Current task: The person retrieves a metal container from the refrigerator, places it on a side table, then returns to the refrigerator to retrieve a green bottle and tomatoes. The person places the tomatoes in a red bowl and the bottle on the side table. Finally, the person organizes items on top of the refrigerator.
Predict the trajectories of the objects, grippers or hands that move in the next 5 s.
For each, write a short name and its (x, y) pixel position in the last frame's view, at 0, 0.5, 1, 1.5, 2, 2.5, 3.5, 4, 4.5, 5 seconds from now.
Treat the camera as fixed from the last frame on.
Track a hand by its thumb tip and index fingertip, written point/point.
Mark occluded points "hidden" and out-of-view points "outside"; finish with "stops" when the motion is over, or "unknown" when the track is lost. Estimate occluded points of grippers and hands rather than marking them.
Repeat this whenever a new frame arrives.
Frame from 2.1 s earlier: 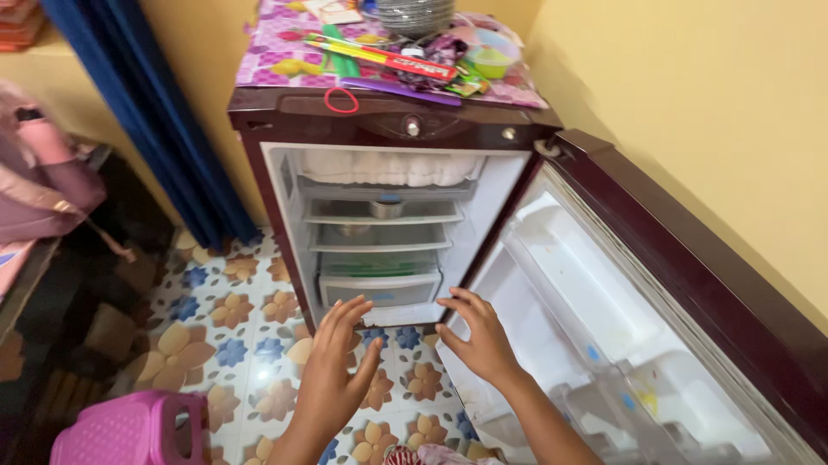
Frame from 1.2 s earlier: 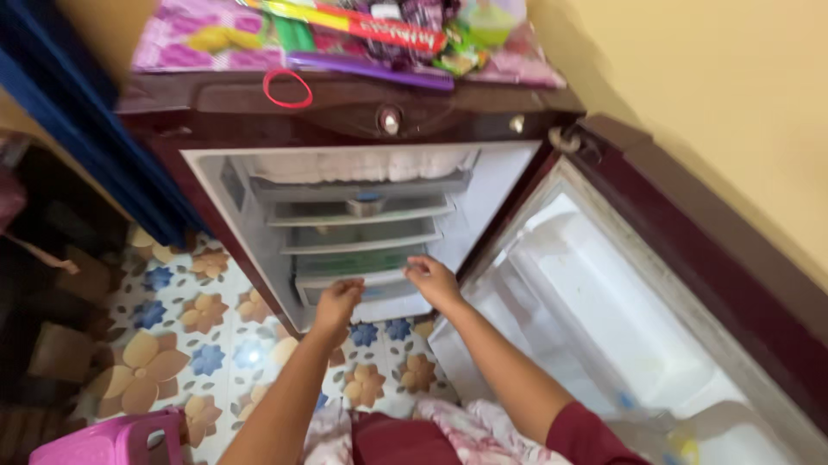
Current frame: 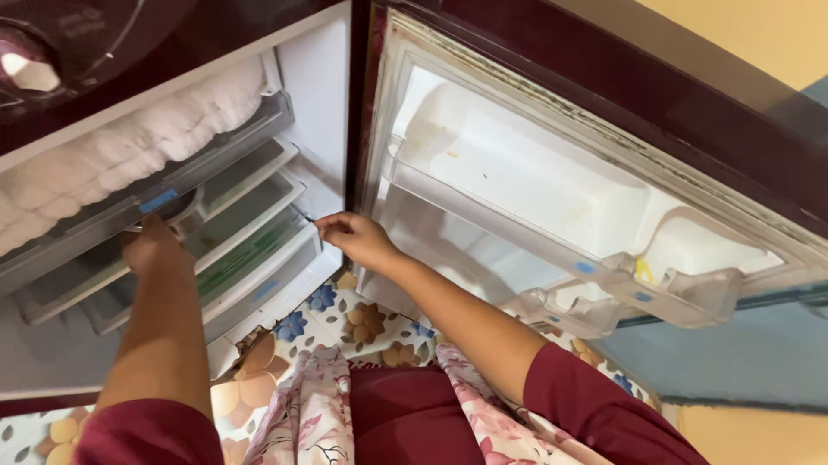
small steel bowl: (171, 214) (219, 243) (300, 290) hidden hidden hidden hidden hidden hidden hidden
left hand: (143, 211)/(144, 213) (204, 261)/(193, 270) (248, 303)/(255, 302) outside unknown
right hand: (321, 232)/(313, 223) (304, 241)/(301, 231) (327, 243)/(305, 239) (286, 320)/(241, 352) unknown

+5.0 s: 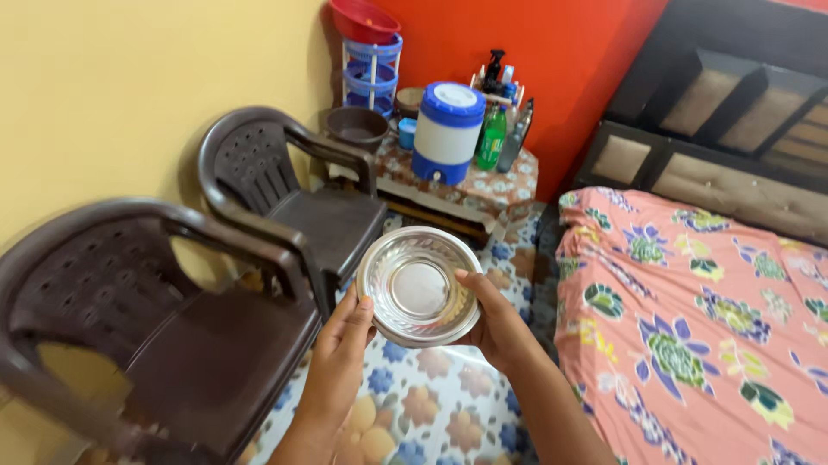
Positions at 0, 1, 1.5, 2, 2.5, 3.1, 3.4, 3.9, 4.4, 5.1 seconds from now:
small steel bowl: (420, 287) (422, 94) (439, 82) (477, 65) (513, 58) (550, 92) (556, 122) (536, 147) (532, 156) (536, 155)
left hand: (364, 303)/(370, 274) (397, 112)/(400, 111) (415, 97)/(418, 98) (455, 79)/(456, 81) (496, 73)/(499, 77) (531, 82)/(533, 90) (539, 110)/(540, 115) (544, 110)/(544, 113) (537, 108)/(537, 109) (542, 99)/(542, 100)
right hand: (465, 274)/(439, 284) (446, 96)/(436, 109) (459, 88)/(453, 99) (493, 71)/(490, 80) (523, 70)/(521, 79) (557, 109)/(556, 116) (560, 137)/(555, 142) (541, 160)/(540, 164) (535, 167)/(535, 172) (549, 165)/(547, 171)

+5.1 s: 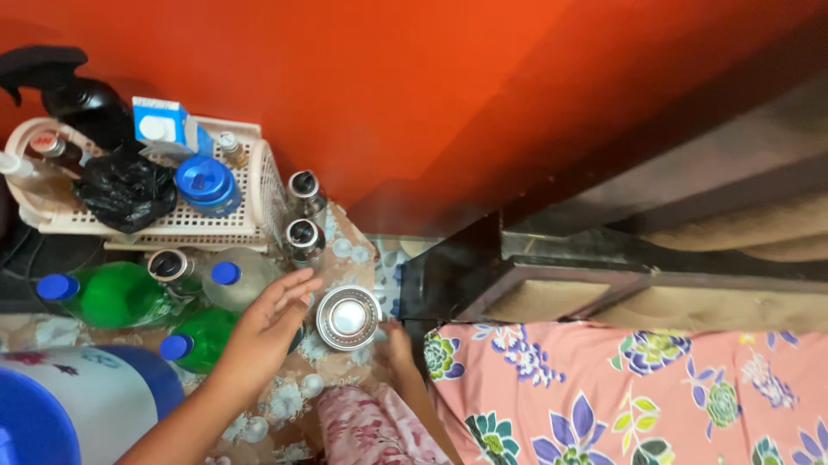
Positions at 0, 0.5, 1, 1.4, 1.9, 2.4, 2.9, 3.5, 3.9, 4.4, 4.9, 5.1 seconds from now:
left hand: (302, 301)/(310, 276) (288, 296)/(308, 260) outside/(281, 433) outside unknown
right hand: (385, 320)/(384, 316) (457, 316)/(446, 292) outside unknown

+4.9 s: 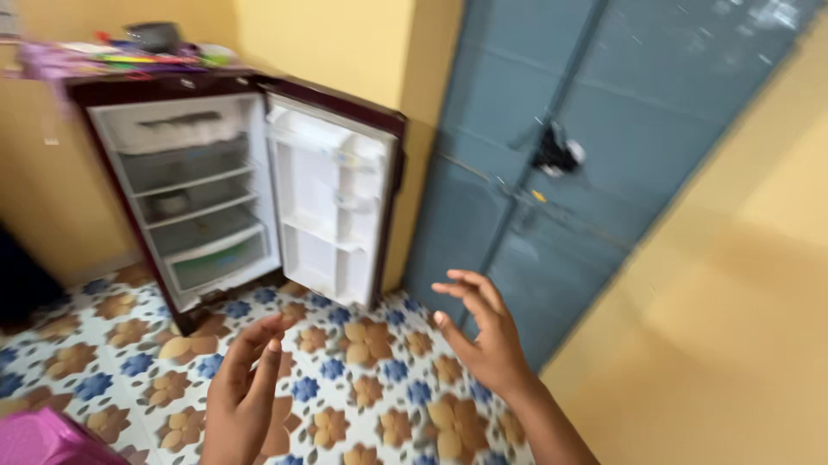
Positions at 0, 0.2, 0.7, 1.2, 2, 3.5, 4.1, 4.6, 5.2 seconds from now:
left hand: (273, 346)/(277, 327) (266, 332)/(267, 314) (190, 262)/(193, 254) (196, 211)/(201, 208) (201, 174)/(204, 174) (180, 236)/(182, 234) (176, 242)/(176, 241) (181, 246)/(186, 248) (180, 247)/(187, 249)
right hand: (439, 314)/(438, 287) (399, 273)/(395, 249) (291, 205)/(284, 190) (271, 169)/(266, 158) (245, 151)/(239, 145) (209, 216)/(209, 219) (209, 224)/(211, 227) (225, 241)/(226, 243) (199, 210)/(210, 218)

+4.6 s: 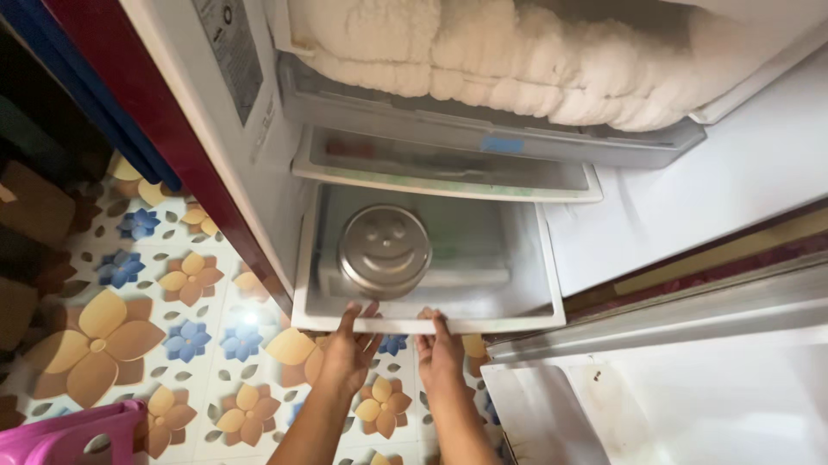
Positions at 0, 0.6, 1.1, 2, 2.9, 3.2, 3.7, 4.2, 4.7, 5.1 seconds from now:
round steel tin with smiley-face lid: (384, 251) (384, 251) (384, 239) (392, 299) (506, 305) (539, 345) hidden hidden hidden hidden
clear fridge shelf with white rim: (430, 258) (428, 260) (430, 254) (425, 247) (418, 219) (435, 225) (435, 225) (435, 225) hidden hidden
left hand: (353, 310)/(362, 306) (350, 309)/(362, 308) (348, 297)/(364, 295) (337, 295)/(354, 292) (352, 225)/(341, 248) (418, 279)/(453, 314) unknown
right hand: (438, 316)/(437, 314) (429, 266)/(440, 269) (387, 227)/(405, 210) (406, 311)/(426, 317) (534, 325)/(513, 318) (594, 367)/(564, 340) unknown

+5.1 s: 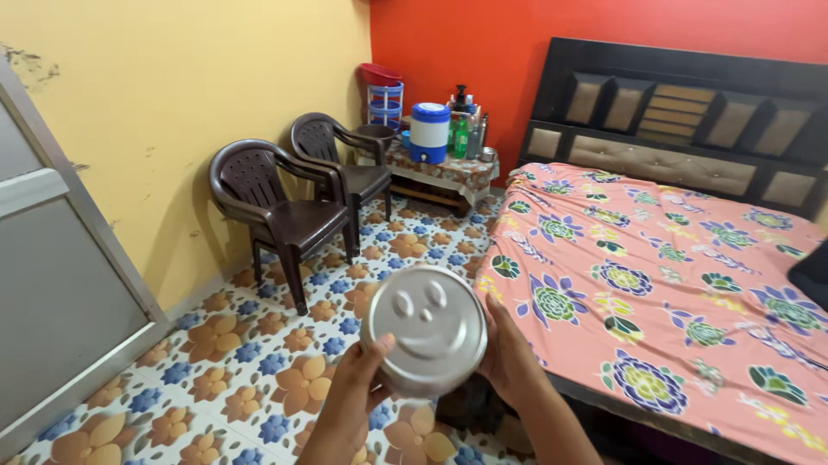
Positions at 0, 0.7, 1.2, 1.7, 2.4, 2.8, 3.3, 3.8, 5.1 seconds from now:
round steel tin with smiley-face lid: (424, 329) (423, 169) (402, 153) (373, 124) (389, 105) (394, 101) (397, 86) (430, 88) (434, 108)
left hand: (383, 341)/(394, 345) (405, 166)/(402, 180) (384, 152)/(386, 166) (356, 119)/(363, 134) (375, 102)/(382, 115) (380, 99)/(385, 109) (385, 85)/(390, 94) (420, 88)/(423, 97) (428, 111)/(428, 119)
right hand: (491, 300)/(455, 305) (468, 169)/(453, 173) (437, 152)/(425, 159) (401, 126)/(394, 131) (410, 101)/(406, 107) (411, 96)/(407, 102) (412, 82)/(408, 87) (444, 82)/(441, 86) (441, 97)/(441, 105)

